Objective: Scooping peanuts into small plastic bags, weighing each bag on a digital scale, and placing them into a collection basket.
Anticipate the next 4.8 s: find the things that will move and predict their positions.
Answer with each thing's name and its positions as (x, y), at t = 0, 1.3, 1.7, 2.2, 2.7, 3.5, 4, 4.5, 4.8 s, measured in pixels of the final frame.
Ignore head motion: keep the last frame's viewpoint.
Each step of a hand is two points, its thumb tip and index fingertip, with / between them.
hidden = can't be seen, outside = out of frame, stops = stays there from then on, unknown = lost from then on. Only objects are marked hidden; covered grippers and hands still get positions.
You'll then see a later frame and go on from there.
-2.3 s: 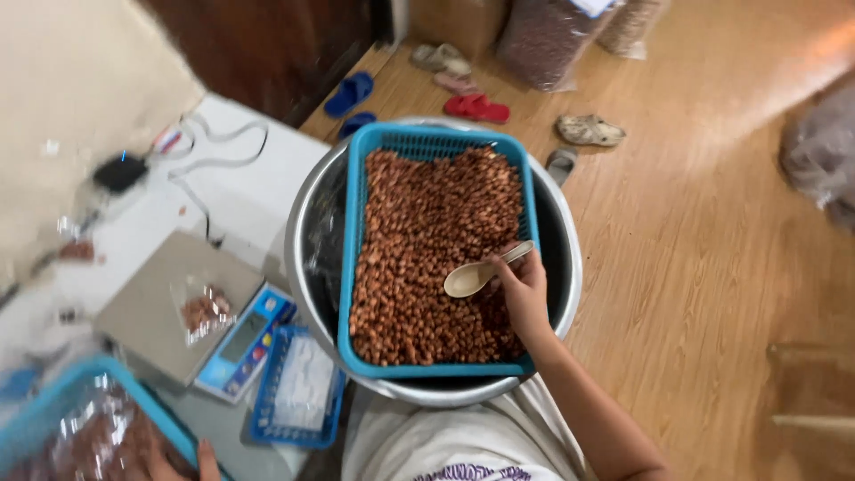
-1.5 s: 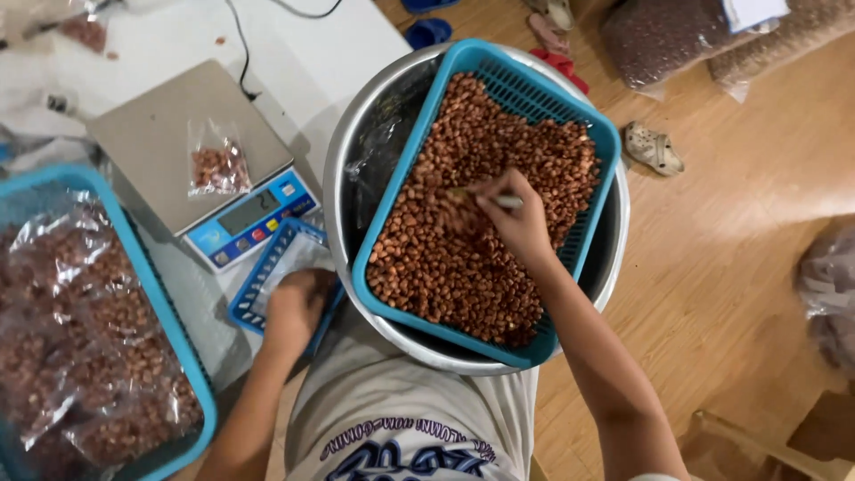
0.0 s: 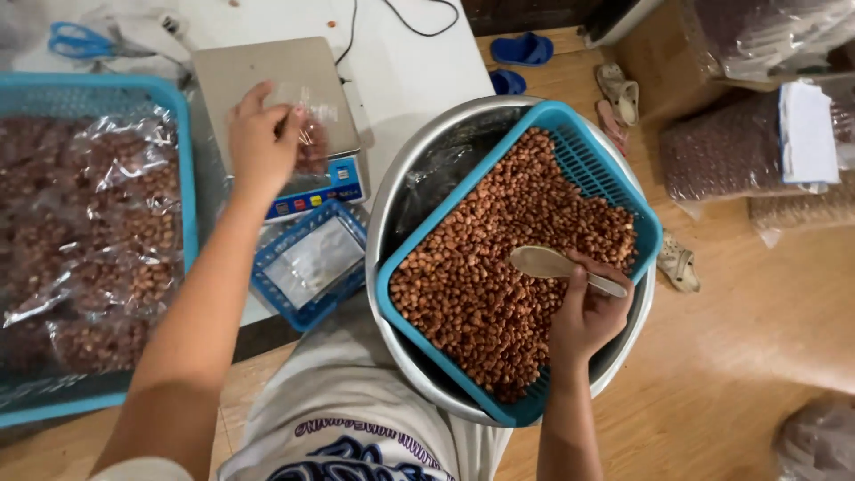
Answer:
cream and green plastic spoon: (564, 267) (508, 276) (510, 281) (508, 287) (549, 283) (514, 280) (488, 296) stops
small clear peanut bag: (305, 131) (470, 337) (472, 340) (467, 346) (351, 187) (278, 132) stops
small clear peanut bag: (307, 144) (282, 134) (282, 134) (282, 134) (282, 134) (409, 264) (450, 349) (453, 355) (454, 357)
left hand: (297, 110)/(302, 115) (479, 312)/(483, 313) (477, 298)/(471, 311) (492, 317)/(499, 319) (354, 168)/(357, 171) (390, 225)/(403, 229) (461, 326)/(465, 327) (465, 326)/(477, 327) (475, 323)/(494, 325)
right hand: (583, 268)/(594, 267) (531, 271)/(540, 272) (533, 276)/(540, 280) (531, 281)/(538, 284) (572, 290)/(577, 297) (532, 283)/(543, 287) (509, 295)/(519, 298) (516, 300)/(524, 303) (516, 298)/(525, 300)

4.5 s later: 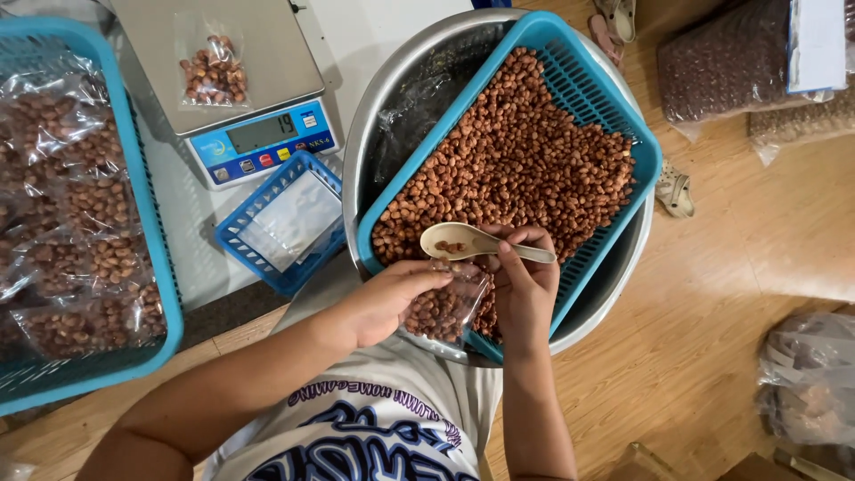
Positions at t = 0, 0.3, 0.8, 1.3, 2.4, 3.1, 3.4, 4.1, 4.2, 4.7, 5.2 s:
cream and green plastic spoon: (481, 244) (480, 244) (527, 240) (525, 235) (520, 217) (567, 205) (616, 253) (540, 229) (543, 233) (535, 218) (552, 214)
small clear peanut bag: (214, 69) (214, 69) (223, 84) (0, 172) hidden hidden hidden hidden hidden hidden hidden
small clear peanut bag: (444, 305) (443, 308) (240, 81) (18, 155) hidden hidden hidden hidden hidden hidden hidden
small clear peanut bag: hidden hidden hidden hidden (356, 180) (488, 245) (282, 97) (224, 72) stops
small clear peanut bag: hidden hidden hidden hidden hidden hidden hidden hidden hidden (361, 178) (494, 227)
left hand: (454, 275)/(466, 274) (463, 271)/(484, 271) (210, 54)/(215, 39) (24, 154)/outside (367, 186)/(358, 171) (498, 246)/(500, 213) (284, 75)/(287, 76) (315, 241)/(330, 206) (315, 249)/(334, 225) (370, 181)/(357, 168) (512, 228)/(515, 192)
right hand: (505, 243)/(514, 245) (505, 241)/(515, 242) (545, 249)/(560, 249) (544, 241)/(553, 237) (536, 210)/(551, 207) (594, 196)/(606, 195) (626, 251)/(642, 248) (536, 226)/(547, 226) (539, 229)/(545, 230) (541, 209)/(557, 211) (551, 216)/(556, 226)

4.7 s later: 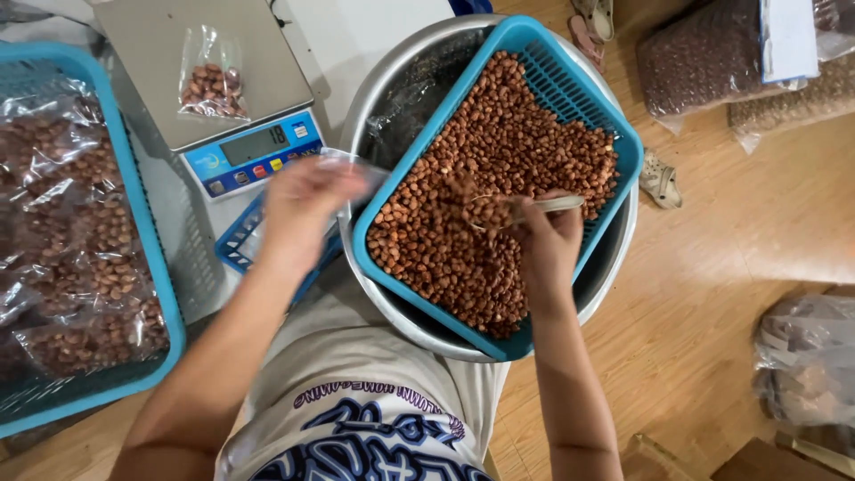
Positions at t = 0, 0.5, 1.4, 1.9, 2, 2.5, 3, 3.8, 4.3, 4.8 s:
cream and green plastic spoon: (521, 208) (534, 200) (527, 225) (492, 237) (467, 252) (510, 277) (542, 258) (530, 215) (567, 239) (531, 244)
small clear peanut bag: (211, 81) (211, 81) (143, 45) (395, 300) (380, 302) (60, 287) hidden hidden hidden hidden
small clear peanut bag: (350, 178) (481, 218) (214, 86) (214, 86) (214, 86) (214, 86) (214, 86) (214, 86) (214, 86) (292, 179)
small clear peanut bag: hidden hidden hidden hidden hidden hidden hidden (464, 227) (252, 108) (201, 94)
left hand: (359, 179)/(346, 167) (498, 217)/(499, 183) (128, 13)/outside (405, 276)/(421, 247) (393, 283)/(406, 243) (82, 290)/(76, 266) (320, 238)/(329, 225) (490, 241)/(489, 199) (243, 80)/(254, 89) (130, 45)/(140, 42)
right hand: (526, 199)/(541, 200) (534, 203)/(539, 212) (543, 220)/(554, 221) (510, 245)/(522, 253) (484, 246)/(480, 262) (527, 274)/(539, 276) (543, 243)/(557, 248) (545, 210)/(554, 224) (587, 237)/(598, 241) (543, 235)/(551, 242)

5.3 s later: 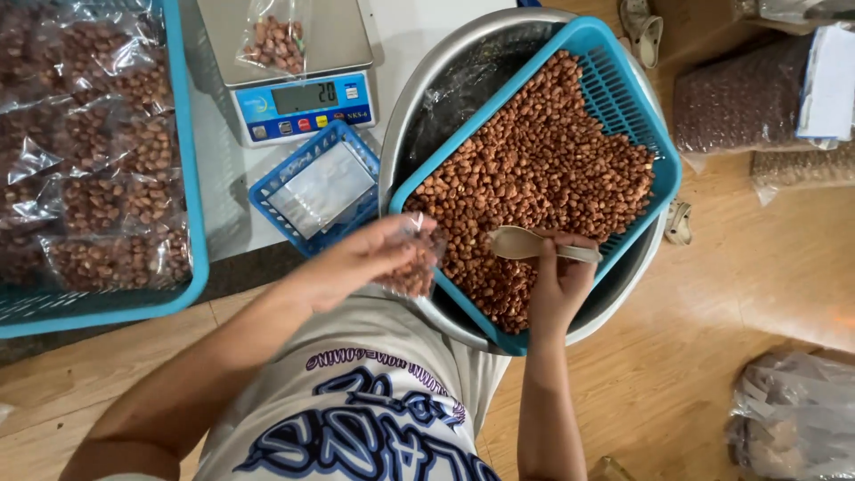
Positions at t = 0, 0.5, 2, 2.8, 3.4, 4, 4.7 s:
cream and green plastic spoon: (540, 246) (514, 266) (544, 226) (608, 192) (585, 219) (535, 199) (506, 221)
small clear peanut bag: (412, 257) (433, 283) hidden hidden hidden hidden hidden
small clear peanut bag: (274, 37) (274, 37) (274, 37) (274, 37) (274, 37) (441, 209) (467, 281)
small clear peanut bag: hidden hidden (318, 130) (517, 224) (275, 48) stops
left hand: (412, 252)/(429, 223) (445, 279)/(461, 252) (323, 131)/(326, 129) (541, 221)/(546, 197) outside (435, 159)/(442, 178) (482, 259)/(491, 261)
right hand: (551, 239)/(560, 244) (536, 268)/(529, 281) (553, 215)/(564, 221) (638, 184)/(651, 186) (607, 213)/(618, 215) (552, 191)/(564, 198) (524, 212)/(537, 216)

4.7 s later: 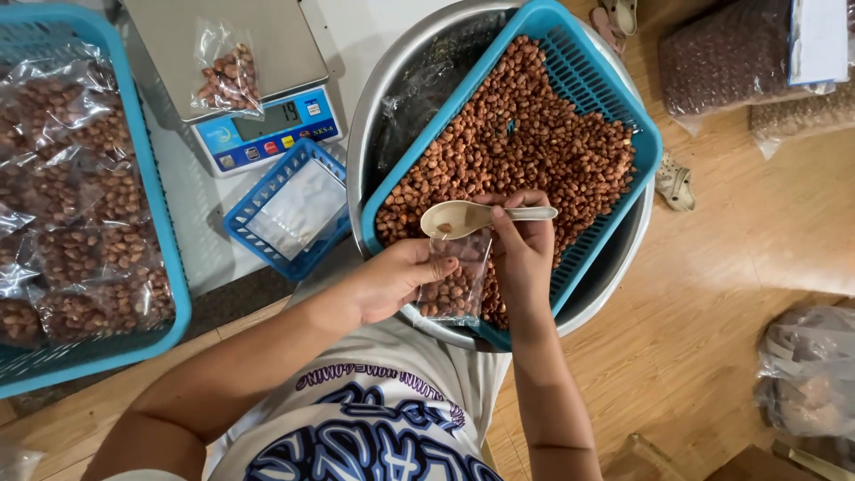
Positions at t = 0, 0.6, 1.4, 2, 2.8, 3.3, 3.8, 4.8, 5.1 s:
cream and green plastic spoon: (481, 216) (516, 217) (544, 212) (524, 128) (591, 179) (589, 176) (563, 207) (603, 241) (567, 244)
small clear peanut bag: (452, 281) (323, 152) (227, 71) (227, 71) (227, 71) (227, 71) (152, 103) outside hidden
small clear peanut bag: (226, 73) (226, 73) outside hidden hidden hidden hidden hidden hidden
small clear peanut bag: hidden hidden hidden hidden (474, 197) (506, 212) (249, 86) (221, 63) (221, 63)
left hand: (462, 258)/(473, 258) (314, 120)/(326, 138) outside (318, 235)/(331, 212) (484, 216)/(487, 177) (515, 218)/(518, 187) (230, 60)/(233, 59) (44, 197)/outside (326, 225)/(327, 197)
right hand: (498, 205)/(512, 207) (531, 211)/(542, 213) (557, 212)/(571, 213) (520, 128)/(527, 127) (594, 165)/(618, 167) (611, 165)/(628, 171) (580, 202)/(597, 200) (615, 234)/(629, 242) (571, 235)/(583, 237)

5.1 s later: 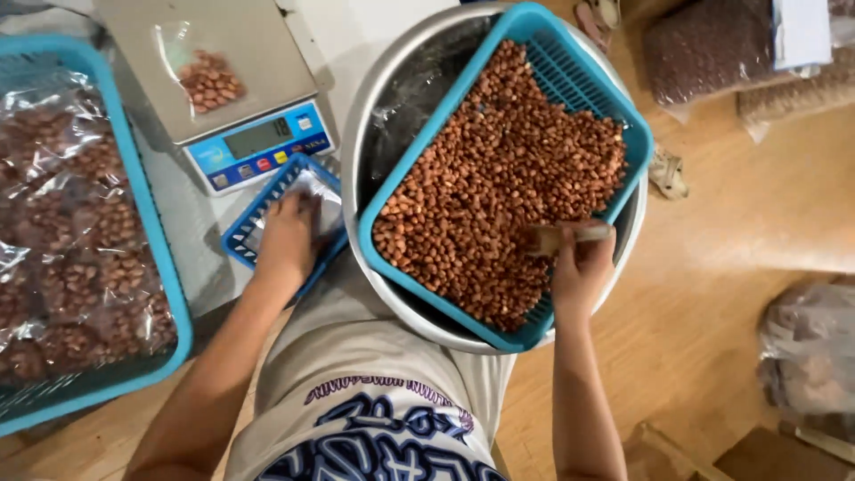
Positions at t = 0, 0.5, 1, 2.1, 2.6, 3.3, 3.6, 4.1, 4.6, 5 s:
cream and green plastic spoon: (561, 237) (520, 203) (560, 196) (526, 219) (482, 231) (646, 167) (515, 137) (502, 200) (573, 186) (575, 174)
small clear peanut bag: (204, 76) (204, 76) (204, 76) (196, 50) (356, 288) hidden hidden hidden hidden hidden
small clear peanut bag: hidden (310, 155) (489, 210) (214, 88) stops
small clear peanut bag: hidden hidden hidden hidden hidden hidden hidden (312, 181) (501, 210) (453, 203)
left hand: (320, 231)/(319, 202) (338, 168)/(329, 164) (502, 224)/(504, 183) (168, 32)/(181, 36) (374, 277)/(389, 249) (38, 253)/(20, 239) (318, 227)/(325, 205) (322, 167)/(315, 157) (511, 209)/(513, 174) (461, 178)/(461, 153)
right hand: (565, 228)/(577, 229) (532, 196)/(544, 195) (556, 190)/(564, 196) (545, 209)/(556, 209) (505, 222)/(511, 232) (645, 187)/(653, 166) (525, 138)/(528, 137) (507, 190)/(522, 185) (576, 178)/(591, 184) (596, 165)/(613, 164)

